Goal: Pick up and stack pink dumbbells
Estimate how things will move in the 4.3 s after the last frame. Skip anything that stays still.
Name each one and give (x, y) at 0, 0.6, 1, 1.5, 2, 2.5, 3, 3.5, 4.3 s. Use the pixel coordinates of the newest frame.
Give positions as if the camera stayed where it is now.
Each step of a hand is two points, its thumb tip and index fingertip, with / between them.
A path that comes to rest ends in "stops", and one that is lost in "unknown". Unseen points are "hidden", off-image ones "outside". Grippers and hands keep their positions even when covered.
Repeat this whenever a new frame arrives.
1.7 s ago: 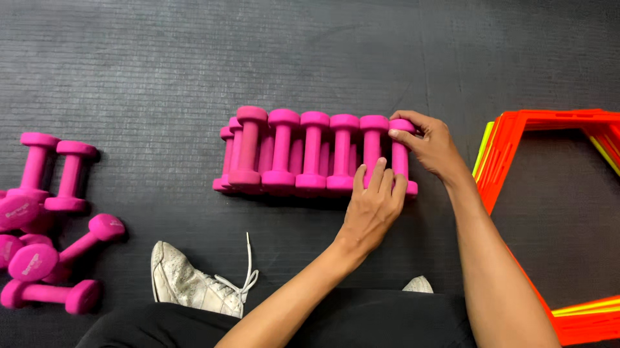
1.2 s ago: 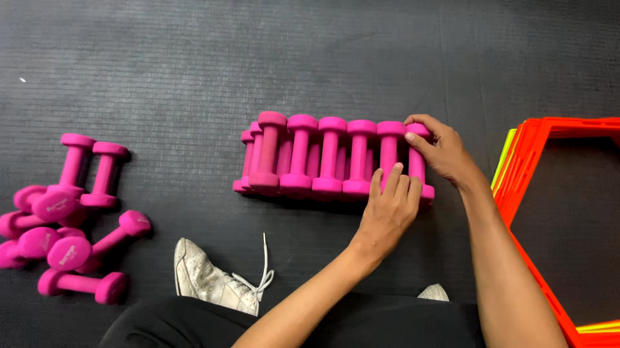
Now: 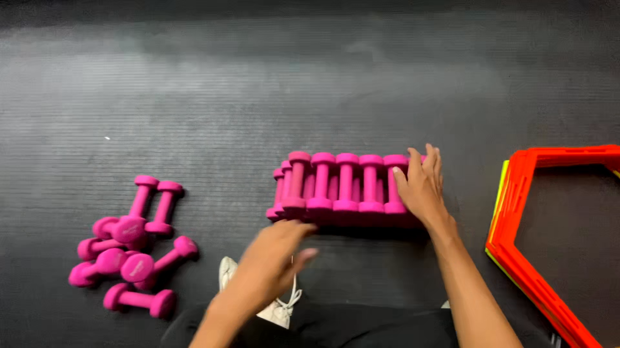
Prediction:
pink dumbbell: (139, 300) (139, 300) (139, 300) (150, 306) (171, 273) (277, 205) (325, 178) (312, 175) (309, 172)
left hand: (314, 253)/(314, 231) outside (113, 308)/(95, 298) (125, 303)/(120, 299) (147, 285)/(144, 298) (281, 236)/(255, 235) (326, 221)/(305, 201) (312, 204)/(293, 190) (298, 207)/(299, 186)
right hand: (397, 170)/(410, 152) (223, 256)/(220, 247) (150, 314)/(159, 306) (161, 317)/(166, 291) (175, 256)/(195, 237) (280, 180)/(282, 174) (323, 156)/(320, 146) (321, 150)/(316, 148) (319, 152)/(311, 143)

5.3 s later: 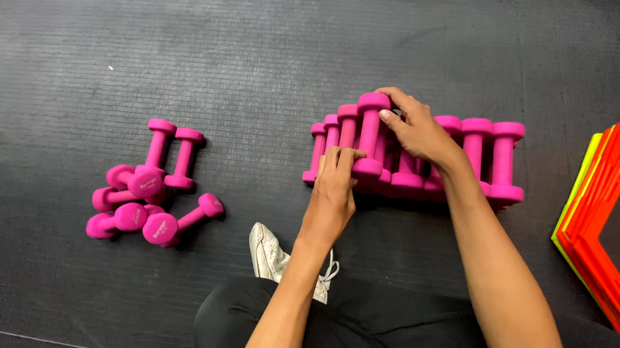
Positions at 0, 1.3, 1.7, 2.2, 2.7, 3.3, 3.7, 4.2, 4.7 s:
pink dumbbell: (116, 222) (116, 222) (116, 222) (116, 222) (116, 222) (116, 222) (124, 221) (107, 250) (191, 227)
left hand: (350, 180)/(363, 157) (320, 153)/(315, 148) (324, 153)/(315, 146) (316, 144)/(307, 143) (291, 138)/(304, 145) (93, 236)/(96, 229) (130, 232)/(115, 215) (128, 248)/(114, 245) (212, 245)/(171, 223)
right hand: (382, 113)/(370, 96) (362, 109)/(359, 89) (360, 109)/(366, 82) (364, 110)/(371, 79) (377, 88)/(378, 92) (180, 217)/(174, 201) (147, 253)/(144, 224) (112, 263)/(105, 220) (192, 224)/(190, 184)

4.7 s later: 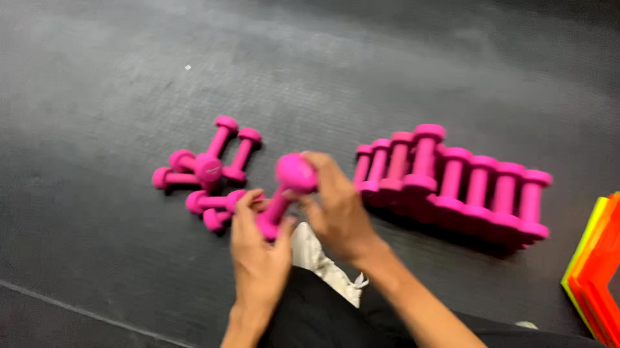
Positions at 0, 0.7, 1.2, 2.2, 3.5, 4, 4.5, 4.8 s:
pink dumbbell: (282, 198) (476, 165) (458, 165) stops
pink dumbbell: (216, 202) (216, 202) (216, 202) (216, 202) (219, 200) (225, 201) (360, 170) (499, 163)
left hand: (290, 220)/(263, 193) (485, 207)/(471, 187) (470, 202)/(457, 180) (474, 197)/(461, 171) (202, 197)/(195, 191) (206, 195)/(197, 189) (347, 182)/(327, 164) (513, 209)/(488, 171)
right hand: (292, 192)/(300, 159) (481, 138)/(478, 129) (457, 138)/(456, 134) (467, 133)/(471, 117) (236, 219)/(232, 188) (241, 218)/(241, 191) (392, 163)/(392, 136) (520, 131)/(521, 123)

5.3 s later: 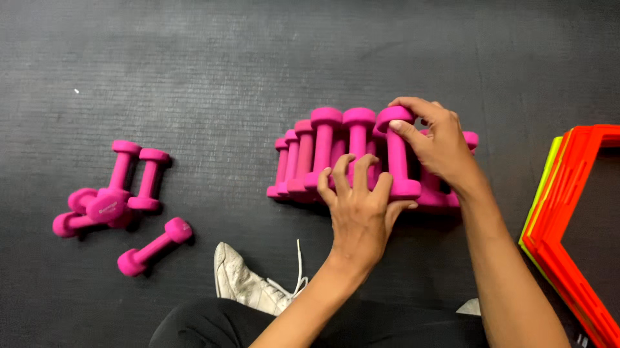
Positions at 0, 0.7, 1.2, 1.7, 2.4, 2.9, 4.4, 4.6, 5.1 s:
pink dumbbell: (155, 246) (155, 246) (155, 246) (155, 246) (165, 241) (182, 230) (433, 151) stops
left hand: (414, 201)/(386, 181) (405, 199)/(381, 174) (404, 198)/(386, 165) (134, 194)/(129, 176) (142, 269)/(124, 243) (168, 277)/(141, 253) (436, 198)/(429, 176) (436, 196)/(431, 175) (435, 200)/(435, 169)
right hand: (393, 123)/(390, 106) (386, 127)/(379, 111) (394, 121)/(396, 101) (289, 178)/(288, 161) (176, 241)/(174, 217) (180, 204)/(183, 181) (433, 115)/(430, 105) (429, 117)/(425, 107) (429, 125)/(424, 102)

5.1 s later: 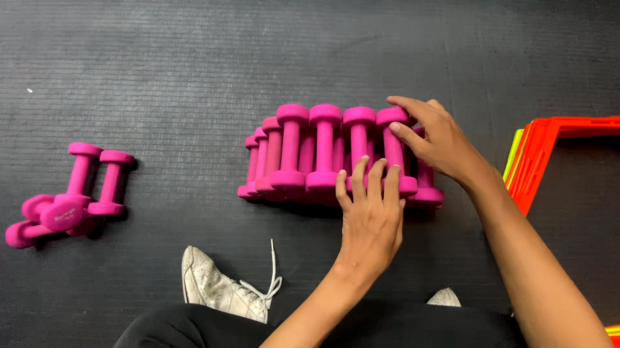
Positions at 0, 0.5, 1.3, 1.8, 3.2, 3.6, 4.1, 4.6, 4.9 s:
pink dumbbell: (53, 212) (53, 212) (55, 211) (58, 208) (463, 160) (450, 153) (440, 150) (432, 150) (433, 149)
left hand: (399, 201)/(397, 170) (303, 191)/(292, 157) (30, 208)/(22, 198) (27, 202)/(21, 202) (449, 206)/(451, 186) (454, 196)/(448, 178) (448, 191)/(443, 175) (431, 187)/(431, 177) (434, 198)/(438, 169)
right hand: (392, 126)/(387, 103) (376, 148)/(367, 137) (87, 233)/(55, 201) (77, 228)/(53, 198) (473, 122)/(471, 110) (449, 119)/(443, 106) (435, 123)/(425, 111) (428, 125)/(416, 109) (426, 122)/(422, 101)

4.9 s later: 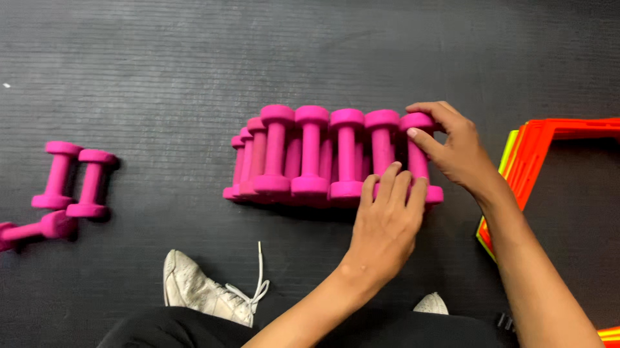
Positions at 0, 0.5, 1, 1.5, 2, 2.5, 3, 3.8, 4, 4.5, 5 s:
pink dumbbell: (29, 230) (29, 230) (29, 230) (22, 239) (26, 244) (106, 248) (298, 135) (295, 134) (296, 133) (298, 133) (306, 131)
left hand: (417, 211)/(421, 182) (403, 200)/(407, 171) (51, 241)/(42, 224) outside outside (67, 321)/outside (305, 197)/(259, 166) (298, 180)/(266, 161) (302, 181)/(268, 162) (308, 189)/(265, 159) (238, 206)/(206, 144)
right hand: (410, 130)/(406, 108) (414, 140)/(403, 129) (174, 240)/(162, 243) (56, 246)/(38, 230) (64, 243)/(28, 222) (100, 228)/(108, 184) (282, 89)/(278, 78) (287, 93)/(278, 79) (290, 94)/(283, 81) (283, 100)/(282, 90) (286, 99)/(289, 77)

